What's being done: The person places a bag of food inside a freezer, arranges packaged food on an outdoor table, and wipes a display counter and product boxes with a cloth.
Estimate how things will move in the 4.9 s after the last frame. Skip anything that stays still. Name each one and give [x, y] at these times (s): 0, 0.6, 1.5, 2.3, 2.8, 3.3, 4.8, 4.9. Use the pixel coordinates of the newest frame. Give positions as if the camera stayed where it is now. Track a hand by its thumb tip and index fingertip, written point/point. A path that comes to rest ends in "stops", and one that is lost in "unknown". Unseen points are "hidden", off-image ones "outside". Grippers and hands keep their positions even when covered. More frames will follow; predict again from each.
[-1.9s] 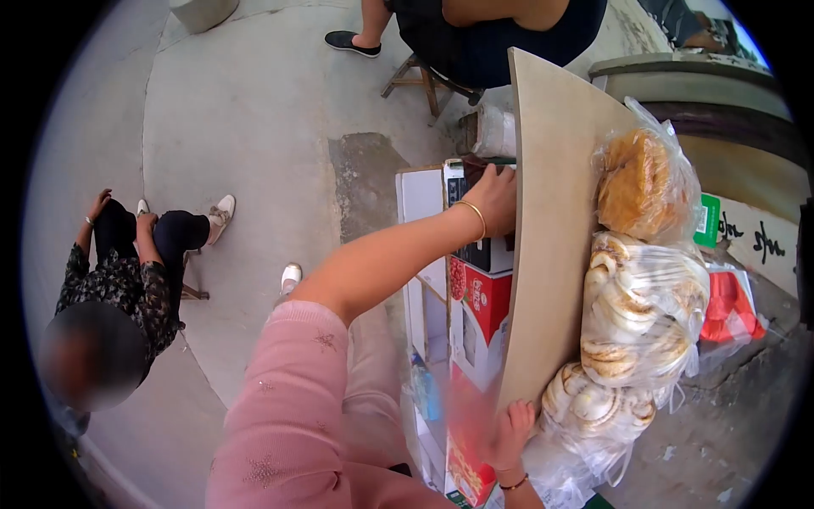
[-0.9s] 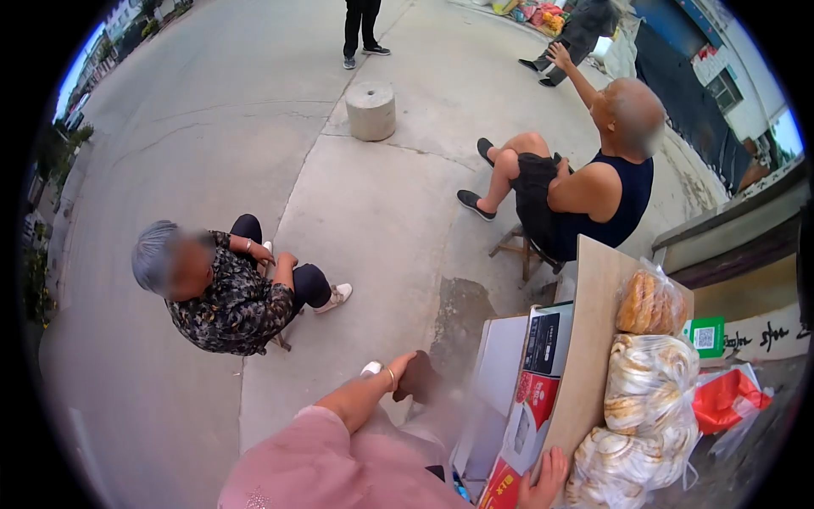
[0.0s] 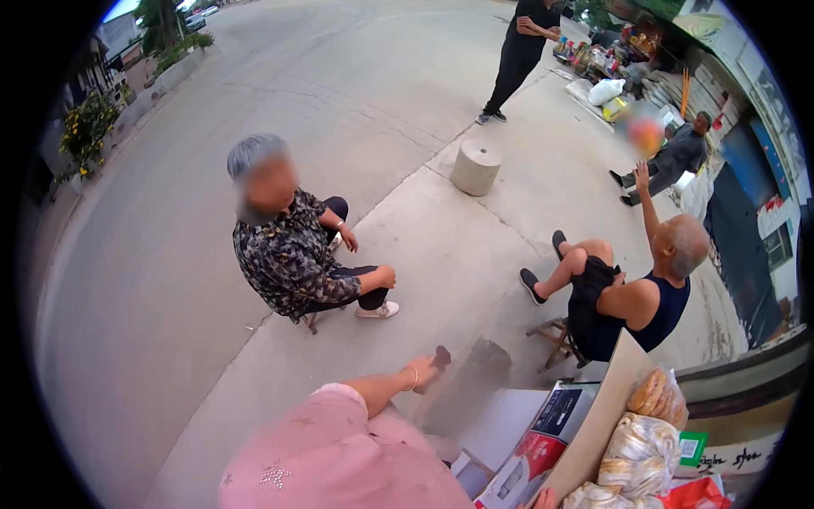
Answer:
brown cloth: [435, 366] [437, 359] [502, 364] [580, 393] hidden hidden [571, 386] [577, 391]
left hand: [436, 371]/[438, 362] [437, 370]/[437, 360] [497, 367]/[507, 359] [578, 393]/[572, 398] unknown
right hand: [524, 506]/[544, 489] [525, 503]/[543, 492] [553, 486]/[573, 469] [586, 399]/[606, 391] unknown

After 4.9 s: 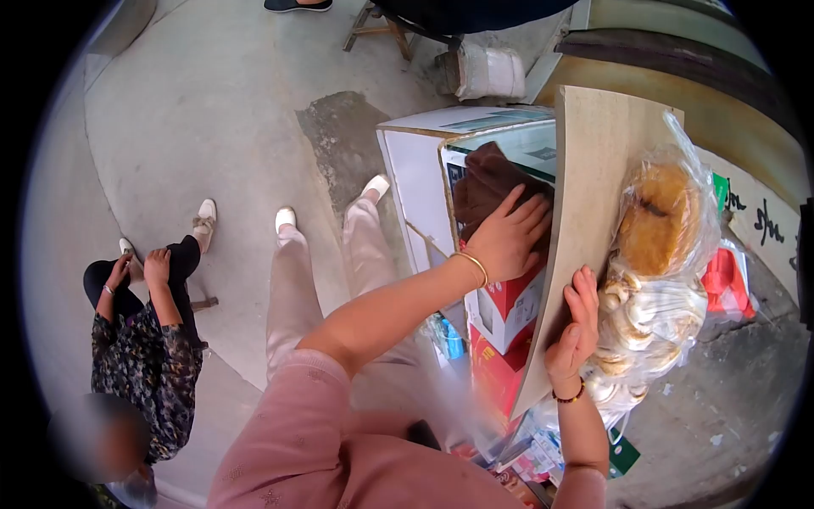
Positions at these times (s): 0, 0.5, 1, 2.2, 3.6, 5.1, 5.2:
brown cloth: [493, 191] [552, 185] [525, 218] [490, 356] [525, 416] [489, 418] [486, 408]
left hand: [537, 242]/[544, 210] [585, 221]/[588, 212] [566, 271]/[572, 259] [534, 366]/[542, 352] [517, 426]/[529, 420] [494, 419]/[492, 407] [492, 408]/[491, 394]
right hand: [576, 323]/[565, 286] [573, 325]/[564, 285] [569, 361]/[572, 337] [518, 415]/[531, 405] [453, 449]/[453, 445] [467, 445]/[466, 442] [464, 445]/[464, 442]

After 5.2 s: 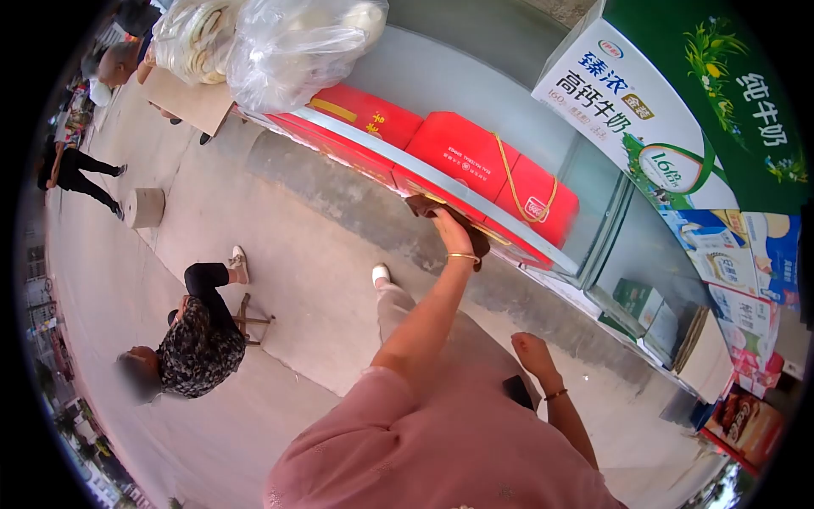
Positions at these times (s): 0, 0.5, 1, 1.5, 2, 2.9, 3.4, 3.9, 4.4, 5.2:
brown cloth: [450, 225] [495, 268] [598, 306] [594, 164] [692, 283] [634, 273] [593, 363] [639, 241] [599, 186] [623, 265]
left hand: [434, 209]/[444, 199] [475, 247]/[487, 248] [464, 227]/[470, 214] [455, 153]/[449, 114] [460, 155]/[458, 121] [448, 149]/[445, 113] [569, 223]/[577, 186] [570, 225]/[567, 184] [568, 225]/[561, 183] [568, 225]/[570, 191]
right hand: [514, 343]/[514, 338] [520, 339]/[529, 321] [616, 300]/[622, 276] [577, 176]/[579, 152] [680, 275]/[689, 272] [609, 282]/[618, 263] [607, 355]/[611, 347] [629, 233]/[638, 231] [592, 174]/[598, 165] [612, 267]/[622, 260]

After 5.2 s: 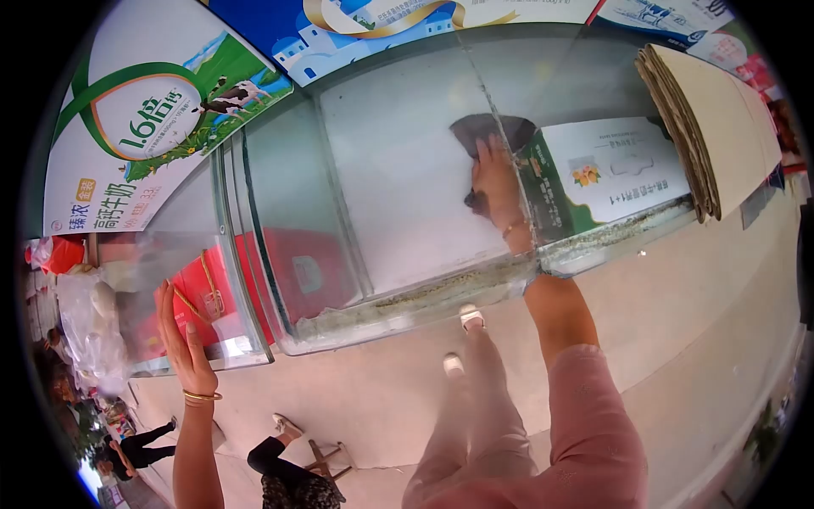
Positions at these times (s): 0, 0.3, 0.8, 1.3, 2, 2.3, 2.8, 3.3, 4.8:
brown cloth: [490, 146] [537, 299] [615, 136] [578, 120] [664, 347] [685, 369] [709, 315] [786, 258] outside
white and green walnut milk box: [604, 174] [604, 174] [604, 174] [604, 174] [594, 163] [632, 247] outside [573, 340] [326, 456]
left hand: [186, 324]/[170, 286] [187, 322]/[164, 290] [187, 321]/[165, 287] [633, 342]/[656, 319] [653, 179]/[636, 155] [648, 253]/[639, 249] outside unknown
right hand: [479, 165]/[481, 142] [548, 286]/[543, 266] [601, 141]/[601, 118] [596, 147]/[587, 119] [672, 332]/[668, 322] [701, 350]/[690, 344] [733, 293]/[704, 282] unknown

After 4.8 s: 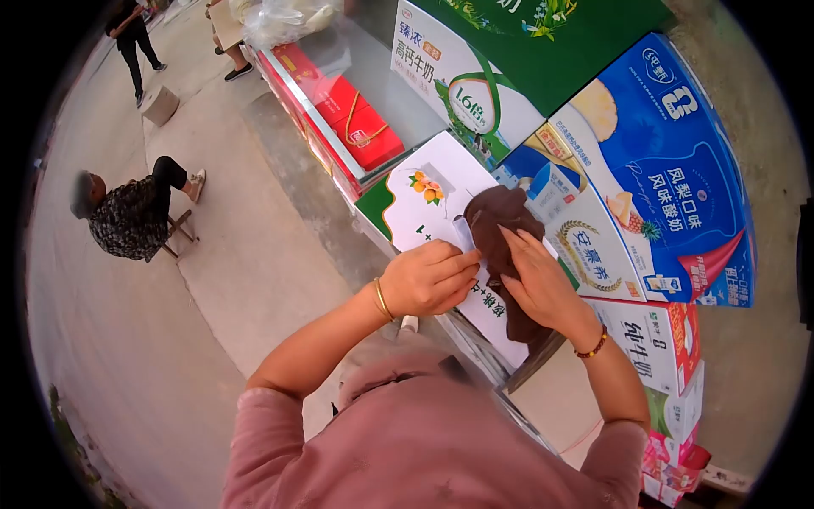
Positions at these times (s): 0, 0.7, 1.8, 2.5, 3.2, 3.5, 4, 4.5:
brown cloth: [506, 248] [494, 240] [459, 153] [551, 310] [528, 238] [560, 337] [494, 353] [305, 278]
white and green walnut milk box: [460, 246] [446, 246] [468, 233] [505, 266] [480, 266] [485, 275] [476, 281] [465, 266]
left hand: [462, 274]/[472, 267] [467, 283]/[465, 271] [474, 320]/[491, 280] [479, 328]/[501, 286] [445, 304]/[469, 286] [432, 275]/[458, 245] [418, 194]/[419, 177] [314, 224]/[329, 183]
right hand: [504, 276]/[502, 227] [507, 265]/[490, 229] [442, 159]/[440, 163] [559, 298]/[544, 275] [523, 243]/[535, 222] [590, 329]/[584, 314] [493, 342]/[507, 338] [326, 254]/[326, 237]

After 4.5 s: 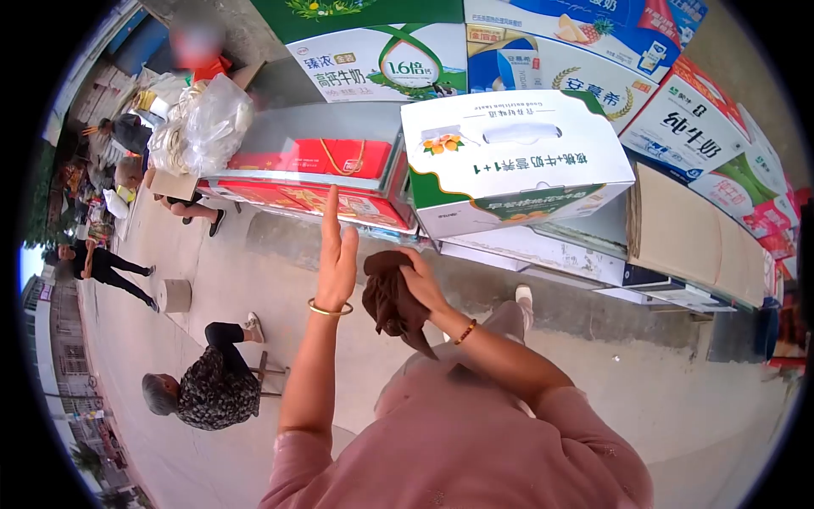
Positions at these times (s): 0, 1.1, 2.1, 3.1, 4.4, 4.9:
brown cloth: [396, 299] [435, 247] [527, 235] [615, 232] [462, 165] [442, 274]
white and green walnut milk box: [511, 159] [503, 154] [580, 98] stops
left hand: [366, 221]/[353, 190] [445, 256]/[428, 232] [542, 235]/[530, 220] [459, 415]/[455, 414] [544, 432]/[547, 431] [525, 465]/[527, 461]
right hand: [398, 264]/[388, 251] [525, 147]/[524, 120] [720, 283]/[717, 280] [601, 219]/[609, 208] [442, 167]/[449, 149] [441, 260]/[430, 257]

